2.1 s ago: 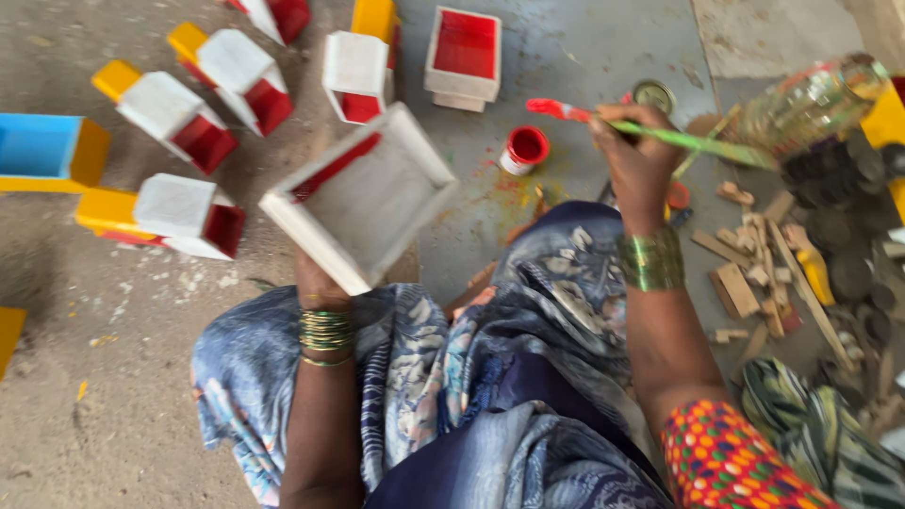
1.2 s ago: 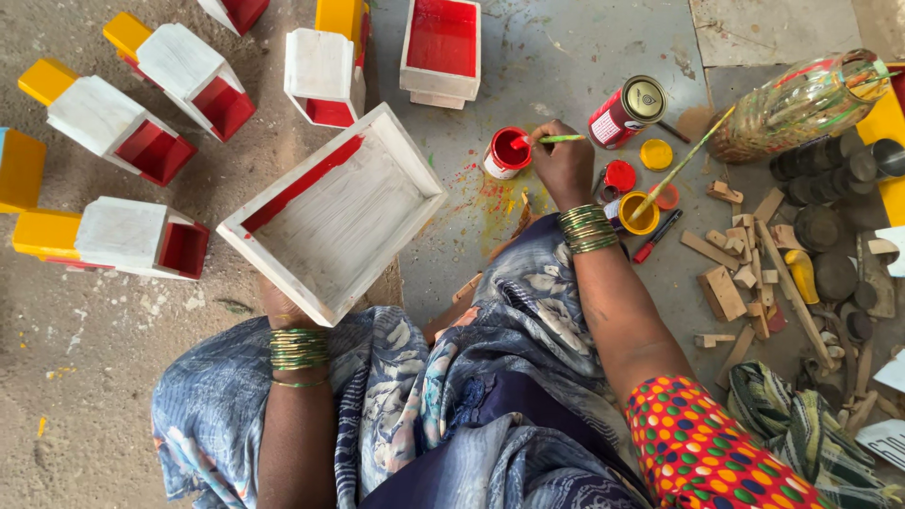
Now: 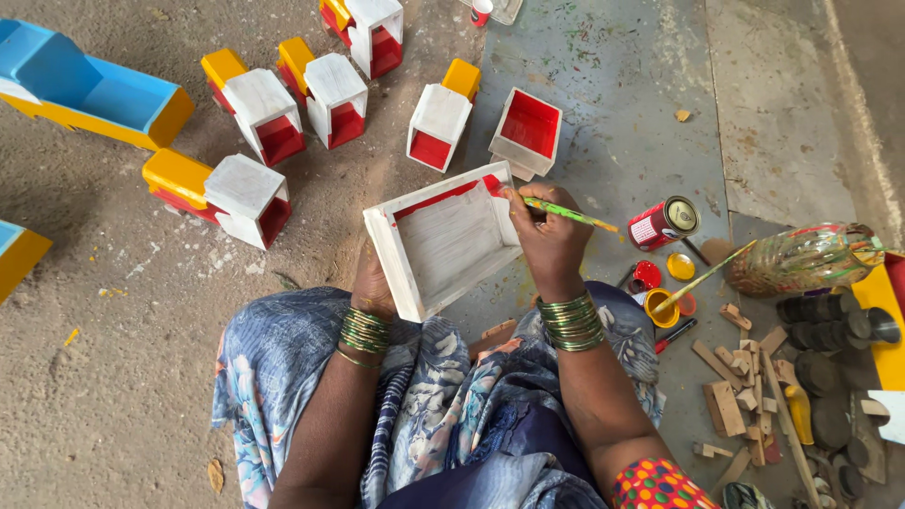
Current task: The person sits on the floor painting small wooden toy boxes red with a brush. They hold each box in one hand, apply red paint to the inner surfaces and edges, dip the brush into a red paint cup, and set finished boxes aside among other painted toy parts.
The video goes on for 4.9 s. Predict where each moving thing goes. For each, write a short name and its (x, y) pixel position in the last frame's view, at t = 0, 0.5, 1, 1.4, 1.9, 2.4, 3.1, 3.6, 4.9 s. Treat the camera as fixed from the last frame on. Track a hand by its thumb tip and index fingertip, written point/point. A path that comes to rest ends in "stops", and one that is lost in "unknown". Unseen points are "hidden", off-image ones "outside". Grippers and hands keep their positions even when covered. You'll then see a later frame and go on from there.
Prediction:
white wooden toy tray box: (447, 239) (450, 243) (452, 242) (455, 248) (455, 247) (457, 246) (456, 244) (429, 235) (421, 238)
green-handled paintbrush with red tip: (554, 209) (572, 203) (594, 212) (605, 197) (617, 201) (637, 206) (645, 222) (543, 278) (558, 254)
left hand: (376, 232)/(402, 219) (380, 233)/(403, 220) (382, 233)/(401, 220) (387, 231)/(406, 221) (388, 227)/(410, 219) (390, 229)/(411, 219) (386, 230)/(408, 222) (358, 233)/(378, 217) (354, 242)/(372, 232)
right hand: (509, 192)/(524, 193) (518, 190)/(531, 190) (537, 201)/(550, 200) (549, 187)/(561, 187) (554, 200)/(567, 198) (573, 198)/(589, 197) (577, 214)/(591, 210) (513, 253)/(515, 246) (518, 238)/(532, 235)

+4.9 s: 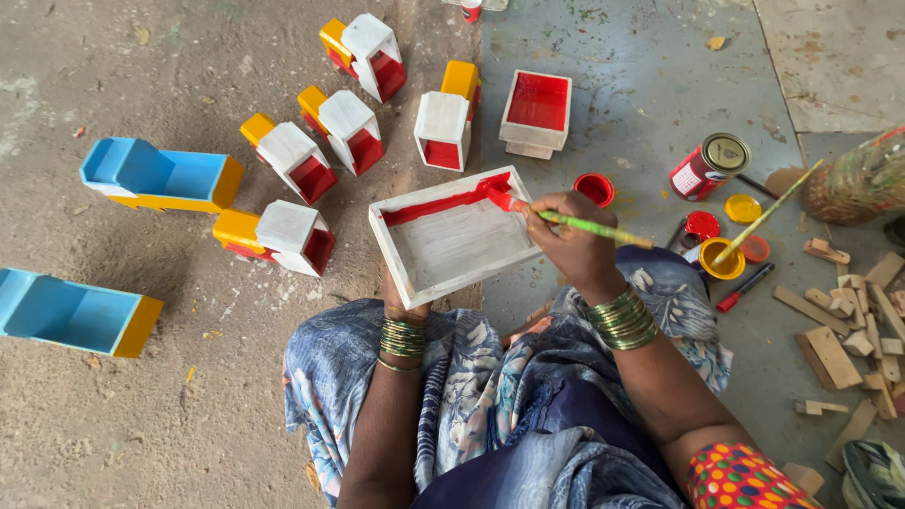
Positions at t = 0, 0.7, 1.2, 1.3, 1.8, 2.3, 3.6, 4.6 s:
white wooden toy tray box: (455, 235) (463, 240) (461, 241) (460, 242) (431, 236) (429, 244) (471, 236) (479, 234)
green-handled paintbrush with red tip: (571, 221) (585, 163) (599, 169) (613, 167) (642, 179) (603, 197) (621, 170) (626, 146)
left hand: (394, 252)/(409, 239) (395, 251)/(411, 238) (395, 254)/(410, 242) (392, 255)/(408, 243) (402, 267)/(398, 249) (370, 267)/(387, 250) (403, 253)/(418, 240) (402, 246)/(424, 233)
right hand: (528, 213)/(539, 207) (527, 175)/(540, 174) (546, 173)/(558, 173) (555, 166)/(568, 166) (632, 178)/(635, 173) (595, 195)/(594, 191) (559, 191)/(573, 180) (556, 168)/(573, 158)

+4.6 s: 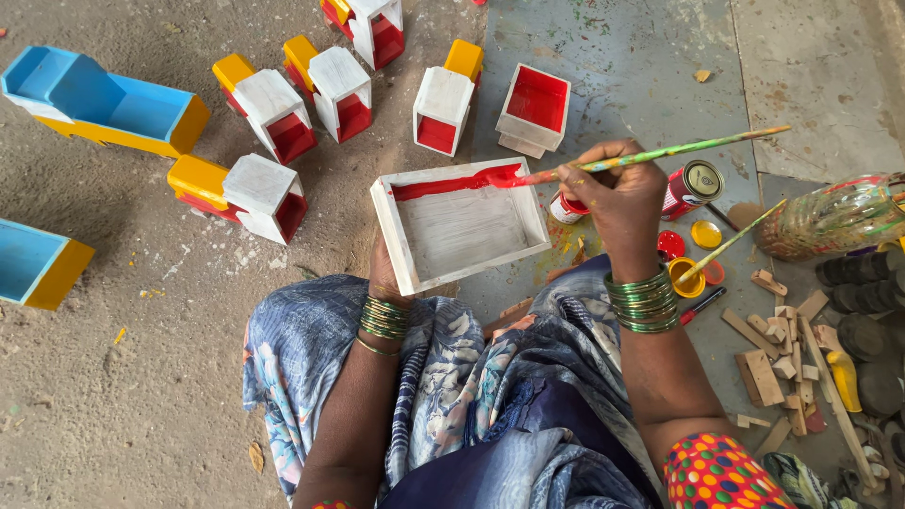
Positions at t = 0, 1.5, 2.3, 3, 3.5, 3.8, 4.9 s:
green-handled paintbrush with red tip: (636, 157) (614, 160) (559, 210) (536, 240) (550, 234) (619, 193) (608, 178)
right hand: (564, 167)/(582, 160) (552, 170)/(569, 164) (515, 195)/(533, 191) (502, 216)/(512, 208) (492, 219)/(507, 212) (538, 184)/(555, 180) (536, 175)/(551, 170)

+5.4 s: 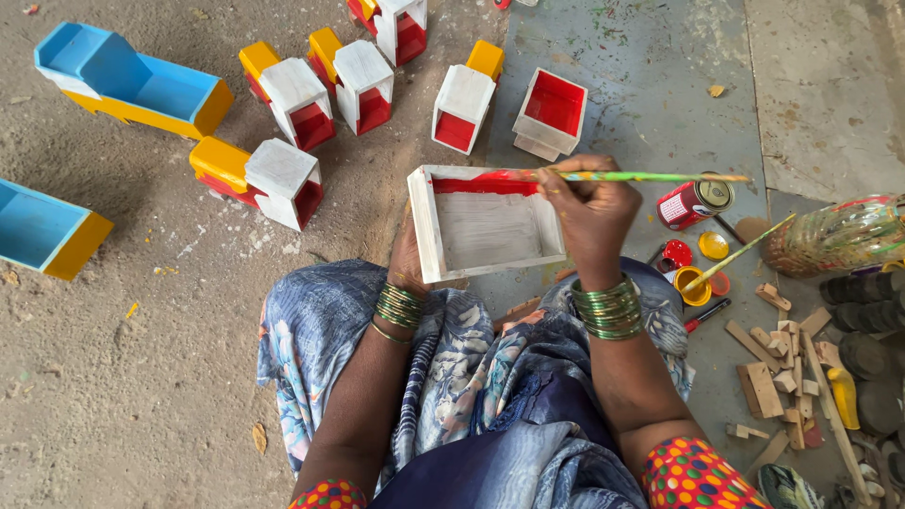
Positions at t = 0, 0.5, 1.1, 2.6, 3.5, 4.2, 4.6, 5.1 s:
white wooden toy tray box: (488, 222) (489, 223) (488, 221) (474, 219) (438, 221) (441, 224) (486, 217) (490, 210)
green-handled paintbrush with red tip: (617, 177) (597, 177) (553, 264) (533, 261) (623, 205) (622, 213) (738, 216) (581, 252)
left hand: (413, 206)/(427, 188) (415, 207)/(431, 188) (418, 205)/(433, 187) (402, 210)/(424, 199) (370, 226)/(389, 213) (374, 235)/(391, 224) (411, 222)/(429, 210) (410, 210)/(433, 198)
right hand: (545, 172)/(561, 167) (530, 174)/(545, 170) (515, 238)/(520, 237) (512, 233)/(517, 230) (609, 203)/(610, 199) (616, 213)/(619, 210) (704, 201)/(723, 200) (509, 233)/(528, 223)

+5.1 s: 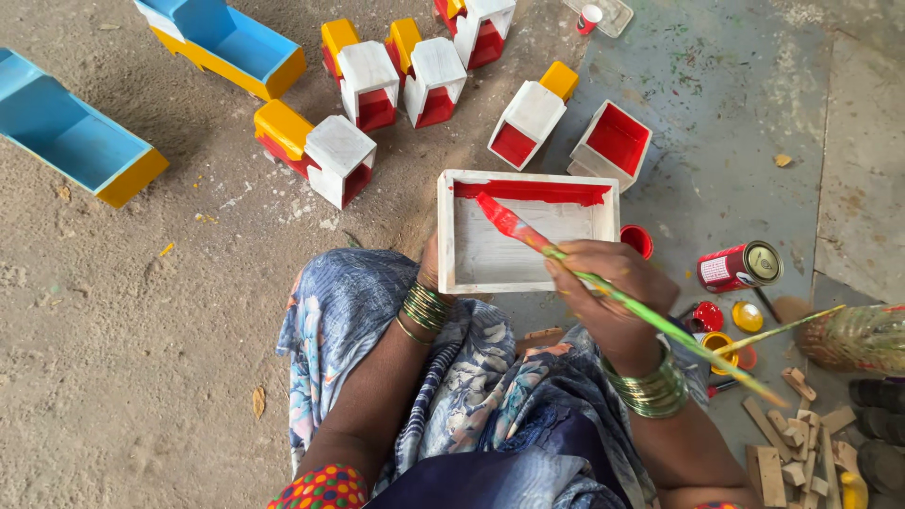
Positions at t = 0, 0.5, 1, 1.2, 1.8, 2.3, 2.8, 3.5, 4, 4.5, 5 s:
green-handled paintbrush with red tip: (625, 300) (581, 292) (552, 311) (536, 302) (535, 309) (555, 304) (543, 304) (555, 326) (575, 316) (568, 305) (550, 311)
right hand: (554, 263)/(577, 258) (535, 249)/(546, 248) (511, 273)/(521, 270) (501, 263)/(508, 258) (499, 269)/(504, 265) (514, 262)/(524, 258) (502, 264)/(511, 261) (510, 284)/(523, 279) (538, 274)/(552, 272) (531, 260)/(542, 259) (515, 270)/(526, 266)

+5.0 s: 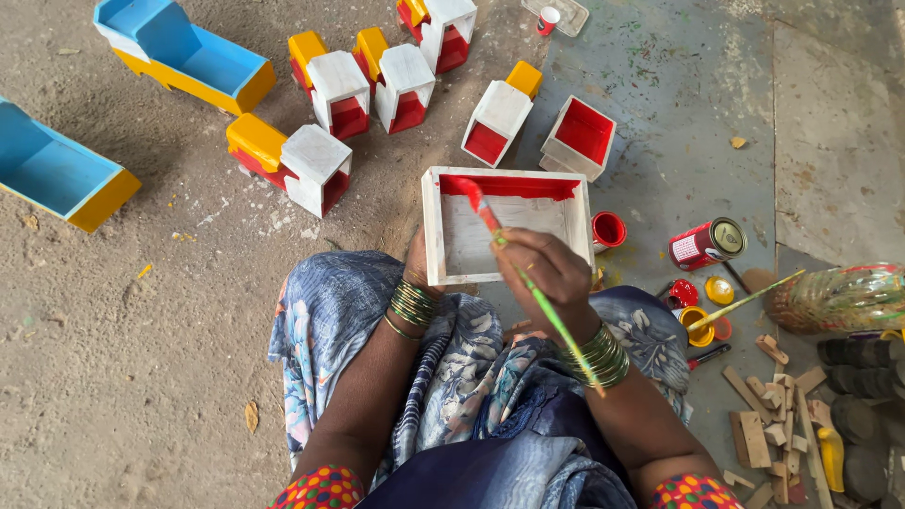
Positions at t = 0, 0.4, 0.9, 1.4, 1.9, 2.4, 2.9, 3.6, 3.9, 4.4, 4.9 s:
white wooden toy tray box: (506, 226) (506, 222) (503, 225) (492, 221) (485, 226) (446, 207) (441, 215) (452, 226) (447, 210) (485, 213) (496, 213)
green-handled paintbrush with red tip: (534, 288) (591, 299) (579, 282) (552, 299) (676, 277) (691, 265) (602, 237) (625, 241) (639, 245) (712, 268) (627, 250)
left hand: (434, 210)/(461, 201) (429, 206)/(453, 197) (428, 208)/(454, 197) (421, 212)/(456, 205) (418, 214)/(446, 208) (384, 182)/(413, 178) (389, 197)/(411, 194) (381, 199)/(402, 196) (378, 187)/(404, 187) (420, 180)/(448, 187) (434, 175)/(465, 188)
right hand: (499, 254)/(509, 247) (542, 260)/(558, 257) (536, 242)/(548, 240) (531, 271)/(528, 264) (631, 248)/(648, 248) (656, 248)/(665, 248) (602, 235)/(599, 236) (615, 238)/(621, 237) (620, 240)/(630, 242) (689, 251)/(695, 250) (591, 230)/(601, 224)

